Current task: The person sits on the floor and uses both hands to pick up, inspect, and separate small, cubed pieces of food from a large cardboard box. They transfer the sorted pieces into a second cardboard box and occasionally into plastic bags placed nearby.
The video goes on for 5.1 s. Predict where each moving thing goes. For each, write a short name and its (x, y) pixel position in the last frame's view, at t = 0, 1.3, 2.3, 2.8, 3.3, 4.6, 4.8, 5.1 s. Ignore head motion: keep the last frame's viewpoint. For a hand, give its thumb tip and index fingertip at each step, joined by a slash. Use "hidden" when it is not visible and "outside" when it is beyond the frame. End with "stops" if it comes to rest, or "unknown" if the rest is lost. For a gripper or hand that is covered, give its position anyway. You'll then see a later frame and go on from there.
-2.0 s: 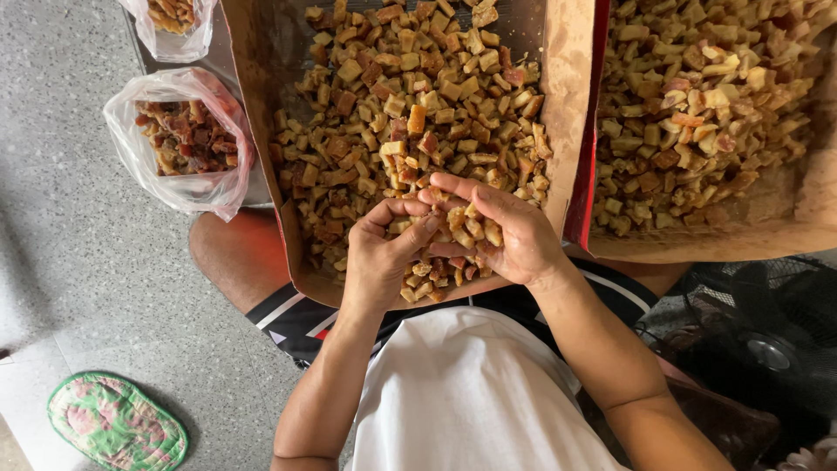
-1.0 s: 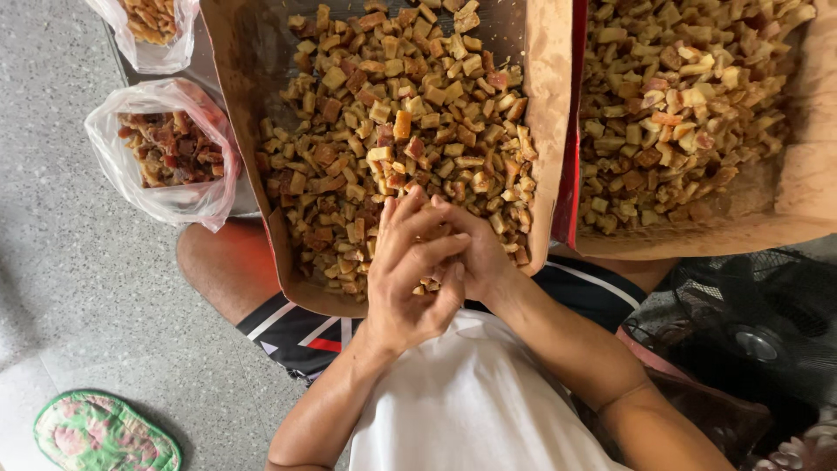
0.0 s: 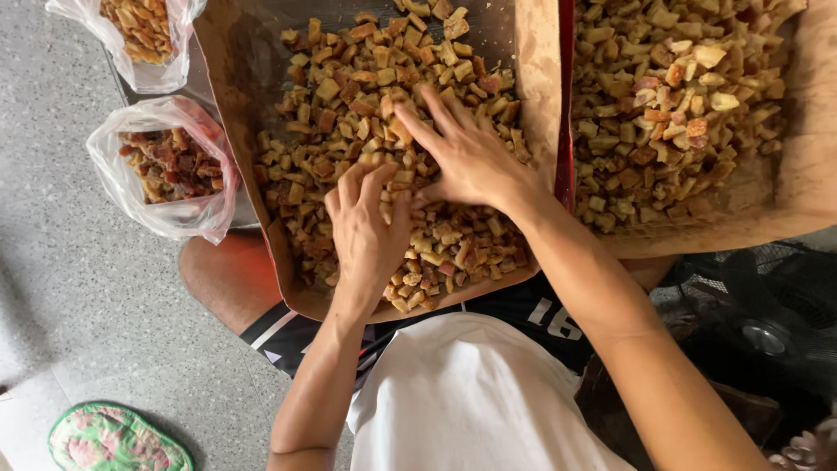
handful of golden food cubes: hidden (432, 215) (428, 218) (423, 242) (689, 82) hidden hidden hidden
left hand: (398, 195)/(385, 165) (340, 209)/(377, 183) (337, 215)/(367, 198) (428, 263)/(436, 252) (345, 232)/(348, 218) (394, 237)/(377, 208) (390, 248)/(356, 199) (377, 209)/(360, 160)
right hand: (417, 216)/(401, 107) (478, 169)/(434, 166) (488, 170)/(438, 166) (445, 199)/(412, 197) (677, 90)/(689, 62) (441, 220)/(433, 194) (422, 224)/(426, 177) (385, 195)/(384, 143)

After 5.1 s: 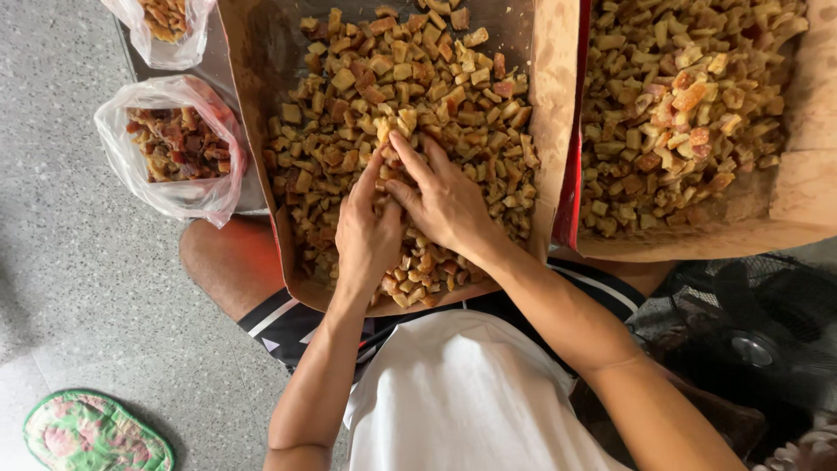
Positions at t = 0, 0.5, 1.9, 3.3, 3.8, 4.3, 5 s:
handful of golden food cubes: (395, 150) (427, 209) (434, 226) hidden hidden hidden hidden
left hand: (389, 203)/(376, 154) (369, 201)/(397, 168) (398, 235)/(412, 221) (622, 161)/(695, 65) outside (674, 91)/(682, 26) (610, 245)/(628, 226)
right hand: (396, 190)/(399, 140) (476, 167)/(440, 165) (465, 183)/(431, 196) (622, 199)/(705, 103) (691, 24)/outside unknown

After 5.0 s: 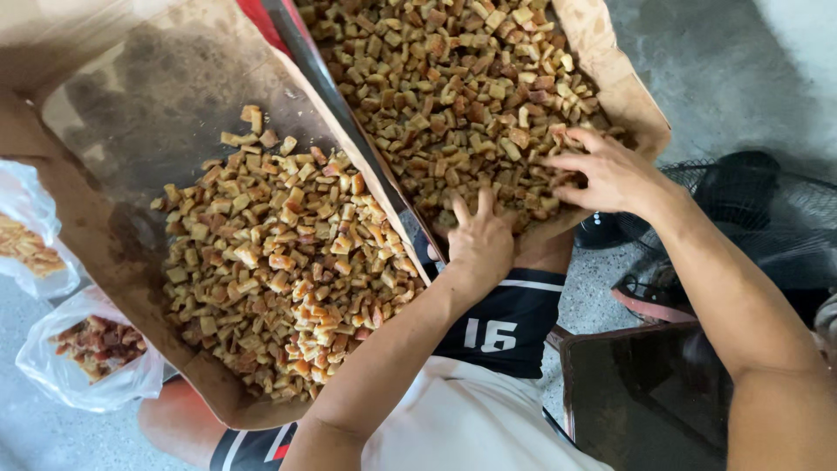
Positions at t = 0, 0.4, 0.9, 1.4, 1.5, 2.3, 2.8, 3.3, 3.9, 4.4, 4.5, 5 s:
handful of golden food cubes: hidden hidden hidden hidden hidden (305, 315) (334, 274) (335, 321) (320, 329) (323, 344) (305, 337) (410, 234)
left hand: (508, 240)/(517, 215) (471, 164)/(464, 113) (395, 39)/outside (425, 98)/(408, 60) (347, 168)/(334, 143) (328, 351)/(305, 322) (284, 325)/(298, 311) (342, 335)/(324, 308) (291, 328)/(307, 296) (284, 336)/(301, 297) (281, 343)/(291, 313) (276, 345)/(286, 331)
right hand: (557, 200)/(545, 163) (453, 69)/(457, 17) outside (420, 33)/outside (405, 73)/(403, 15) (339, 355)/(295, 324) (345, 283)/(341, 258) (345, 329)/(344, 302) (353, 304)/(336, 296) (334, 343)/(317, 308) (330, 322)/(315, 303) (419, 203)/(405, 219)

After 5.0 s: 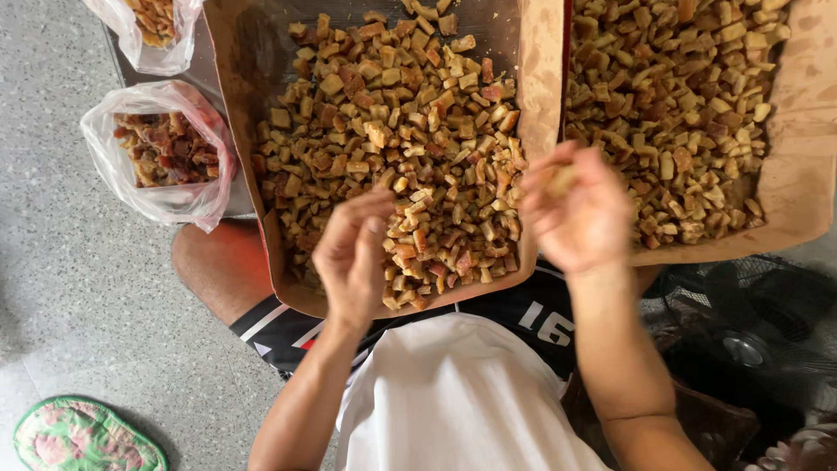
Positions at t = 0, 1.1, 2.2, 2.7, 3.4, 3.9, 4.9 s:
handful of golden food cubes: hidden hidden (435, 213) (441, 203) (447, 208) (467, 212) hidden
left hand: (381, 220)/(394, 212) (386, 212)/(374, 187) (372, 199)/(396, 183) (358, 197)/(399, 182) (324, 191)/(384, 180) (366, 220)/(414, 218) (343, 182)/(336, 161)
right hand: (592, 155)/(571, 163) (416, 243)/(414, 189) (467, 168)/(433, 165) (489, 170)/(449, 164) (501, 172)/(452, 171) (493, 169)/(471, 188) (419, 208)/(416, 195)

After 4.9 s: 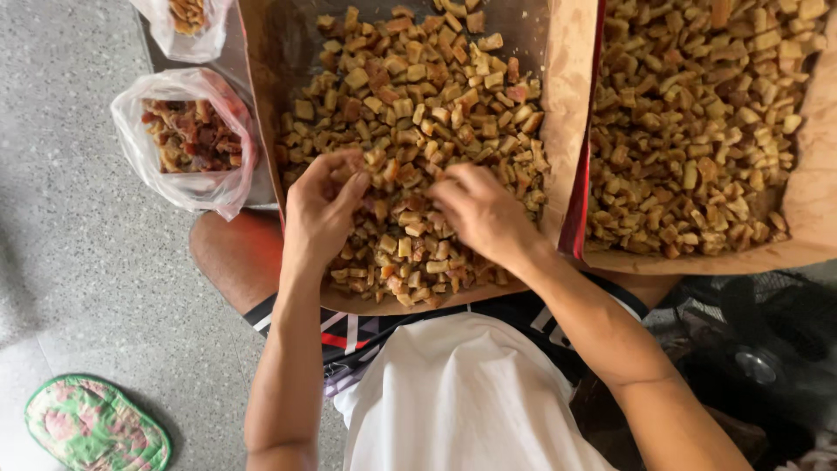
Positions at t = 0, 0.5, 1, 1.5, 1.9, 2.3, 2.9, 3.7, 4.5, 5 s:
handful of golden food cubes: hidden hidden (432, 177) (448, 209) (450, 217) (449, 218) (448, 218) (430, 231) (656, 157) hidden
left hand: (363, 177)/(357, 155) (390, 167)/(382, 134) (391, 171)/(406, 157) (393, 201)/(407, 176) (387, 190)/(425, 179) (381, 200)/(413, 177) (378, 215)/(403, 180) (378, 213)/(397, 192) (362, 216)/(369, 201) (403, 212)/(412, 198)
right hand: (436, 206)/(433, 193) (432, 189)/(424, 124) (442, 189)/(436, 164) (499, 178)/(467, 161) (508, 169)/(463, 177) (501, 180)/(458, 166) (494, 204)/(448, 173) (470, 195)/(435, 196) (674, 125)/(659, 117) (500, 127)/(507, 104)

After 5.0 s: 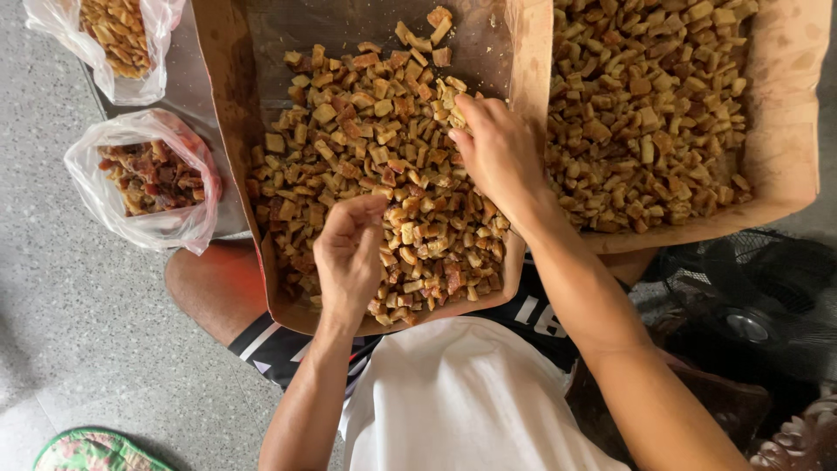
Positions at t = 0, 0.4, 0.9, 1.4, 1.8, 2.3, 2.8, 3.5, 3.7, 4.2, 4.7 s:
small clump of fried food: (458, 115) (427, 206) (407, 224) (413, 217) hidden hidden hidden hidden hidden hidden hidden
handful of golden food cubes: hidden hidden hidden hidden hidden hidden hidden hidden (392, 231) (413, 217) (421, 230)
left hand: (374, 219)/(381, 204) (401, 227)/(402, 200) (408, 252)/(389, 213) (402, 233)/(398, 218) (383, 226)/(380, 210) (395, 236)/(377, 195) (356, 215)/(361, 205) (365, 227)/(360, 202) (375, 234)/(377, 215) (363, 216)/(379, 194) (358, 215)/(382, 199)
right hand: (461, 125)/(465, 102) (446, 195)/(438, 188) (425, 236)/(422, 213) (439, 215)/(426, 203) (536, 169)/(529, 164) (412, 250)/(408, 188) (451, 203)/(430, 183) (413, 264)/(399, 225) (409, 255)/(404, 222) (453, 193)/(413, 178) (455, 190)/(418, 184)

